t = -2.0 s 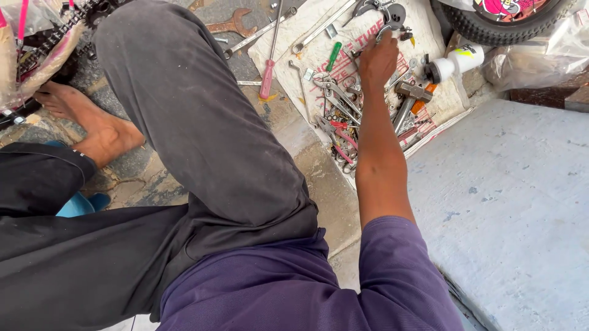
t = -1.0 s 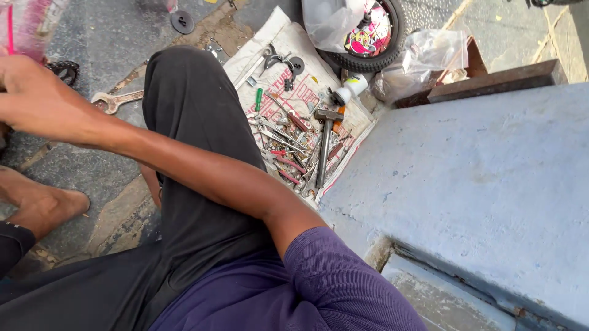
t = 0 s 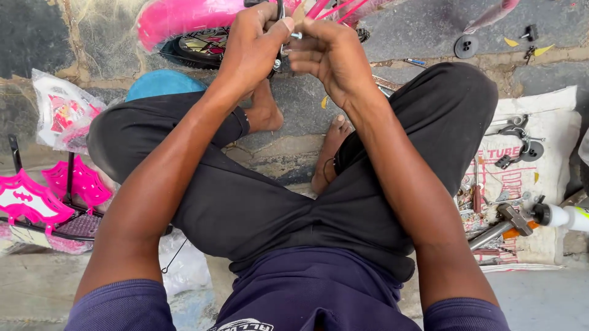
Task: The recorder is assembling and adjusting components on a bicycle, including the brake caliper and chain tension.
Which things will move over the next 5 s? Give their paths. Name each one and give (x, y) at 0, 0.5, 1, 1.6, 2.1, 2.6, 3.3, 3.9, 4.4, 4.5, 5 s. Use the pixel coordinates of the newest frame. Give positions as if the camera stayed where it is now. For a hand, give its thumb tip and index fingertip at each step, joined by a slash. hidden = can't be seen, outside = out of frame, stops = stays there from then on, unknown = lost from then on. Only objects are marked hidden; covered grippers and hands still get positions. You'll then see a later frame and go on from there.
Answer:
black brake caliper: (280, 37) (279, 46) (282, 42) (283, 42) (272, 41) (264, 41) (273, 46) (278, 34) (270, 36) stops
small silver nut: (298, 36) (302, 38) (298, 37) (296, 38) hidden hidden hidden (297, 17) (290, 11) (290, 11) (316, 12)
left hand: (288, 23)/(285, 31) (285, 11)/(284, 35) stops
right hand: (308, 32)/(296, 29) (309, 36)/(303, 27) (307, 35)/(297, 35) (302, 35)/(295, 39) (314, 42)/(303, 38) (303, 37)/(299, 27) (303, 28)/(301, 26) (300, 30)/(301, 12) (293, 34)/(291, 4) stops

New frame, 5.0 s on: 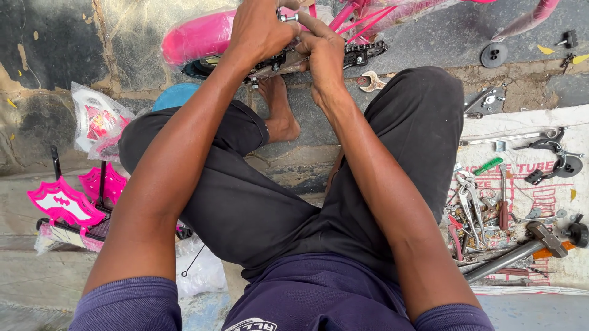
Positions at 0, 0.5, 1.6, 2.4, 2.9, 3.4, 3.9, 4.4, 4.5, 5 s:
black brake caliper: (282, 39) (286, 46) (298, 34) (299, 35) (300, 36) (300, 37) (302, 37) (300, 38) (302, 38) (298, 30)
small silver nut: (325, 18) (349, 19) hidden hidden hidden hidden hidden hidden hidden hidden
left hand: (293, 24)/(290, 5) (292, 16)/(291, 10) (290, 13)/outside (292, 15)/(292, 8) (296, 15)/(294, 8) (298, 14)/(295, 8) (299, 14)/(296, 8) (298, 16)/(296, 10) (298, 15)/(296, 9) (260, 51)/(285, 0)
right hand: (300, 41)/(299, 11) (351, 39)/(348, 22) (327, 31)/(326, 29) (319, 53)/(314, 25) (317, 48)/(316, 25) (317, 49)/(315, 22) (319, 46)/(319, 27) stops

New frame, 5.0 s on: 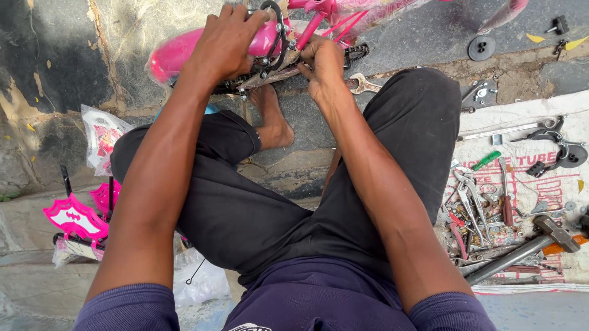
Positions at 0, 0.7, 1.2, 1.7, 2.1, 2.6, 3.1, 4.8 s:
left hand: (244, 62)/(261, 12) (251, 57)/(272, 29) (254, 56)/(275, 31) (257, 58)/(277, 27) stops
right hand: (303, 53)/(299, 35) (302, 44)/(298, 27) (304, 42)/(298, 25) (303, 48)/(304, 46) (305, 48)/(303, 37) (317, 35)/(314, 36) (318, 32)/(306, 30) (441, 132)/(442, 130)

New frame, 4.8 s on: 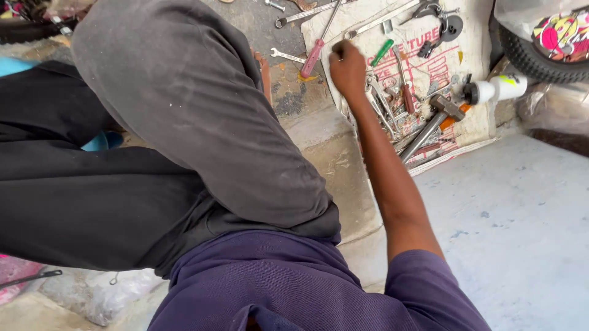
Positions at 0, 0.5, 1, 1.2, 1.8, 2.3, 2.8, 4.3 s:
small silver open-ended spanner: (288, 56) (287, 54) (302, 40) (309, 33) (173, 17) (177, 7) (162, 11) (169, 12)
right hand: (336, 52)/(337, 48) (298, 69)/(299, 59) (301, 35)/(305, 27) (308, 41)/(307, 39) (178, 26)/(177, 24) (185, 13)/(181, 14) (170, 24)/(171, 17) (177, 16)/(172, 14)

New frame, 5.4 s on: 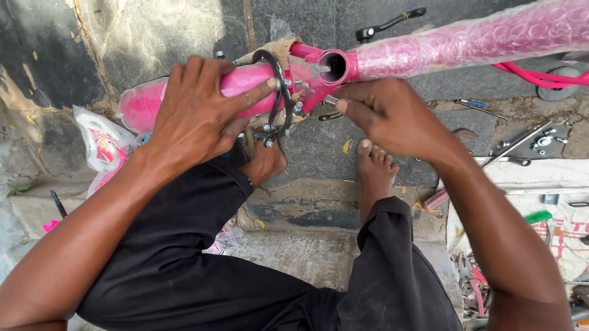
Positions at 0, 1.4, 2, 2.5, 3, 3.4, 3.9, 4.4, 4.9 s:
black brake caliper: (281, 94) (274, 81) (273, 81) (273, 84) (274, 88) (272, 85) (276, 96) (277, 87) (271, 94)
small silver open-ended spanner: (330, 99) hidden (308, 109) hidden hidden hidden (318, 120) (320, 128) (317, 134)
left hand: (241, 119)/(273, 84) (289, 132)/(263, 74) (288, 130)/(263, 74) (286, 131)/(261, 75) (286, 130)/(263, 77) (285, 133)/(261, 77) (267, 148)/(258, 63) (263, 141)/(265, 33) (231, 134)/(255, 41)
right hand: (336, 105)/(333, 98) (320, 106)/(317, 105) (315, 113)/(312, 107) (298, 124)/(301, 116) (321, 116)/(317, 114) (296, 124)/(300, 119) (320, 132)/(320, 134) (325, 143)/(320, 145) (322, 146)/(319, 146)

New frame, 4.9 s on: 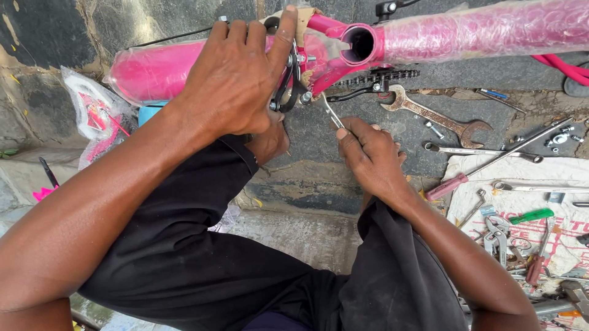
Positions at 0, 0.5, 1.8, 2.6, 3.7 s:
small silver open-ended spanner: (334, 117) (331, 110) (326, 90) (326, 91) (322, 81)
left hand: (245, 109)/(282, 7) (249, 93)/(285, 5) (250, 93)/(280, 8) (250, 96)/(283, 7) (252, 98)/(283, 10)
right hand: (339, 130)/(334, 130) (338, 126)/(332, 121) (337, 107)/(327, 90) (332, 102)/(321, 97) (334, 96)/(335, 104)

